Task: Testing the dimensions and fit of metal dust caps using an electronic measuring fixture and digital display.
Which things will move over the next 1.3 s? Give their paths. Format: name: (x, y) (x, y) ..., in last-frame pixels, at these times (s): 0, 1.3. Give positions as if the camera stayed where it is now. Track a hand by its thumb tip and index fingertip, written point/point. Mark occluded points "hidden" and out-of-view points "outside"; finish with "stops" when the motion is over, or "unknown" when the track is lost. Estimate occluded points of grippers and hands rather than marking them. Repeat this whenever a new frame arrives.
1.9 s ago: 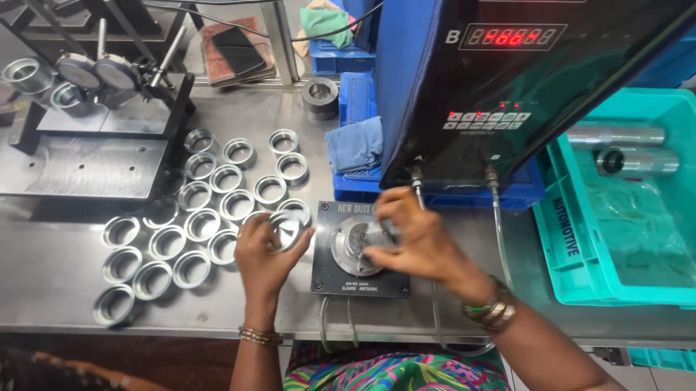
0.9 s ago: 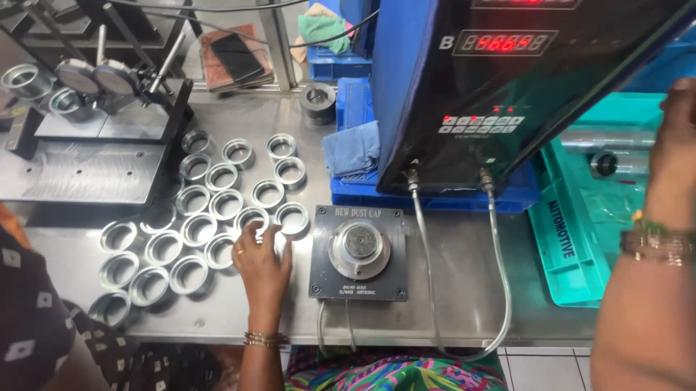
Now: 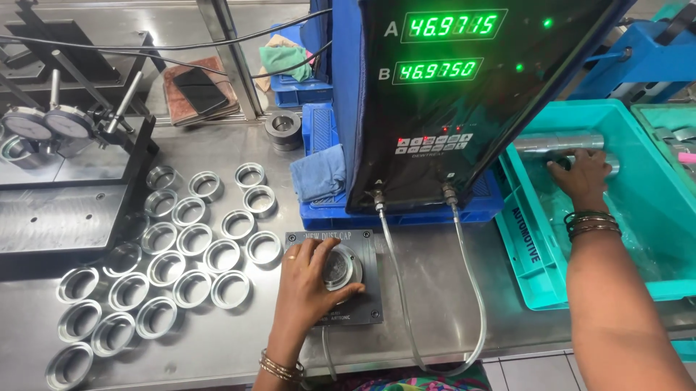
blue wiping cloth: (319, 174) (325, 158)
silver metal dust cap: (335, 268) (222, 280)
left hand: (364, 291)/(335, 240) (324, 181)/(329, 151)

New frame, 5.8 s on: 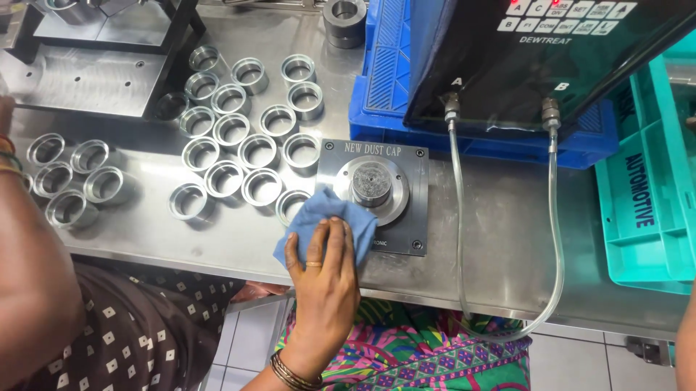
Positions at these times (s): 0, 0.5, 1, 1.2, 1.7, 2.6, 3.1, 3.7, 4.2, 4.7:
blue wiping cloth: (326, 226) (405, 234) (338, 143) (348, 140) (418, 183) (327, 263) (280, 56) (398, 31) (362, 33) (362, 33)
left hand: (352, 263)/(339, 222) (407, 272)/(415, 238) (341, 148)/(337, 136) (367, 150)/(357, 149) (446, 231)/(435, 213) (290, 206)/(306, 207) (205, 26)/(229, 20) (405, 89)/(404, 63) (401, 151)/(393, 154) (393, 159)/(383, 163)

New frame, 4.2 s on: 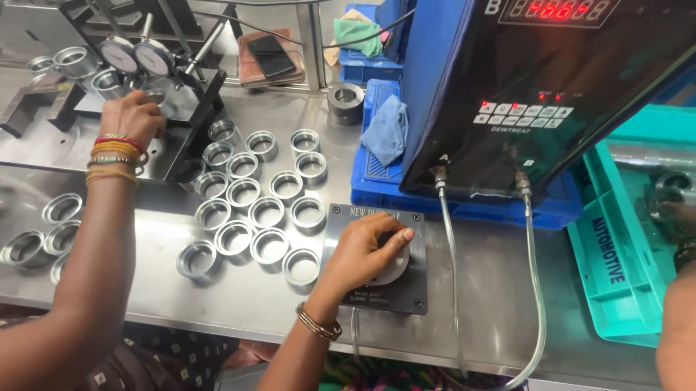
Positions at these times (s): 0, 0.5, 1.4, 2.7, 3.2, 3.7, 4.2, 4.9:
silver metal dust cap: (301, 267) (301, 267) (301, 267) (301, 267) (301, 267) (301, 267) (301, 267) (264, 256)
silver metal dust cap: (678, 182) outside (372, 272) (385, 235) (346, 224) (290, 298) (314, 319) (300, 264)
silver metal dust cap: hidden hidden hidden (668, 201) (593, 188) (352, 244) (368, 239) (368, 239)
left hand: (413, 236)/(404, 236) (407, 244)/(397, 246) (357, 238)/(355, 230) (392, 263)/(379, 208) (376, 245)/(336, 244) (307, 316)/(279, 300) (319, 349)/(312, 311) (302, 288)/(292, 256)

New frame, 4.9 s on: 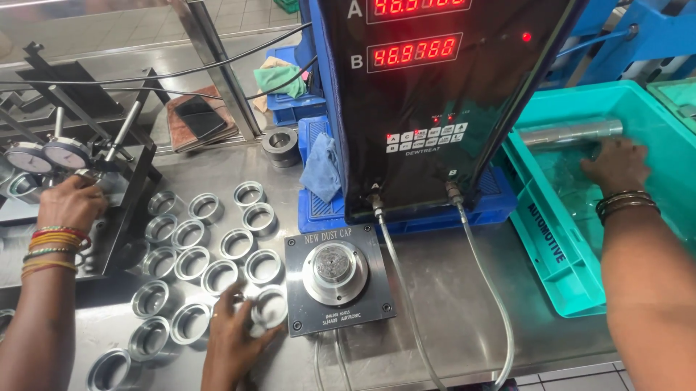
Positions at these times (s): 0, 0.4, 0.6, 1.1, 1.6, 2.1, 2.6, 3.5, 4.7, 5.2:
silver metal dust cap: (232, 308) (172, 313) stops
silver metal dust cap: (270, 307) (209, 298) stops
silver metal dust cap: (333, 267) (336, 265) (338, 262) (291, 265) (269, 313) (278, 342) (257, 314) hidden (249, 282) (249, 282)
silver metal dust cap: hidden (611, 176) (615, 177) (613, 159) (458, 188) (325, 267) (332, 267) (327, 260) (275, 345) (263, 328)
silver metal dust cap: hidden hidden hidden hidden hidden hidden hidden hidden (490, 174) (306, 267)
left hand: (281, 330)/(265, 300) (356, 285)/(321, 246) (355, 289)/(329, 241) (323, 274)/(283, 286) (287, 321)/(264, 292) (294, 349)/(286, 317) (279, 322)/(269, 295) (330, 293)/(309, 238) (287, 363)/(268, 329) (256, 316)/(243, 306)
right hand: (577, 165)/(602, 140) (600, 169)/(654, 161) (609, 169)/(658, 163) (609, 150)/(610, 143) (439, 217)/(448, 180) (311, 294)/(309, 252) unknown

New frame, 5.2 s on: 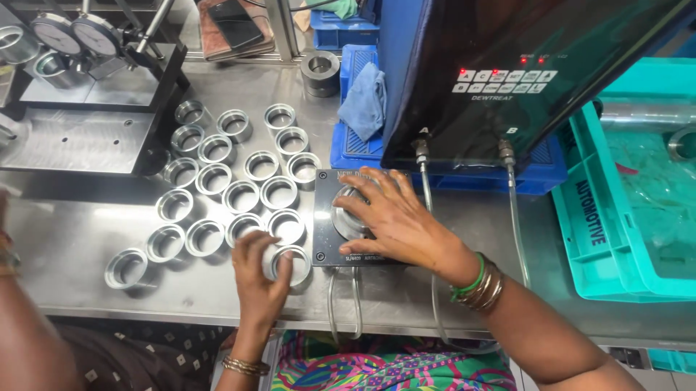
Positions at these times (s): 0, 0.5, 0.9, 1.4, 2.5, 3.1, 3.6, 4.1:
silver metal dust cap: (290, 266) (294, 268) (294, 268) (294, 268) (294, 268) (254, 251) (241, 237) (218, 247)
silver metal dust cap: (352, 214) (376, 202) (379, 205) (385, 202) (321, 302) (297, 262) (286, 235) (246, 207)
silver metal dust cap: hidden hidden hidden (643, 120) (357, 212) (367, 206) (367, 206) (390, 205)
left hand: (289, 254)/(277, 241) (406, 213)/(381, 177) (367, 228)/(343, 181) (410, 223)/(383, 177) (320, 303)/(315, 294) (318, 278)/(292, 251) (302, 252)/(279, 229) (419, 224)/(390, 178)
right hand: (339, 242)/(341, 196) outside (598, 107)/(595, 109) (657, 85)/(656, 91) (340, 224)/(349, 195) (500, 131)/(516, 120) outside (655, 160)/(694, 144)

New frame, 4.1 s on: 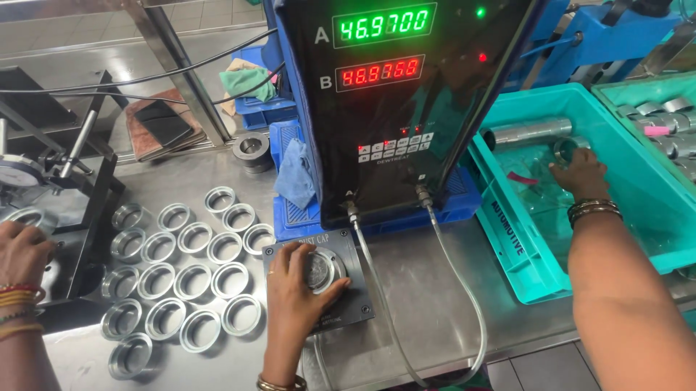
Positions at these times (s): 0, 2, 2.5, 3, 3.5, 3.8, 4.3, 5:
silver metal dust cap: (319, 270) (252, 346) (197, 342) (191, 346) stops
silver metal dust cap: (570, 151) hidden (284, 292) (286, 280) (291, 276) (293, 276) (294, 283) (299, 281)
left hand: (348, 283)/(312, 247) (275, 352)/(259, 320) (223, 328)/(209, 313) (273, 268)/(274, 252) (270, 259)/(279, 258) (277, 262)/(280, 263) (323, 291)/(282, 257) (323, 300)/(293, 255)

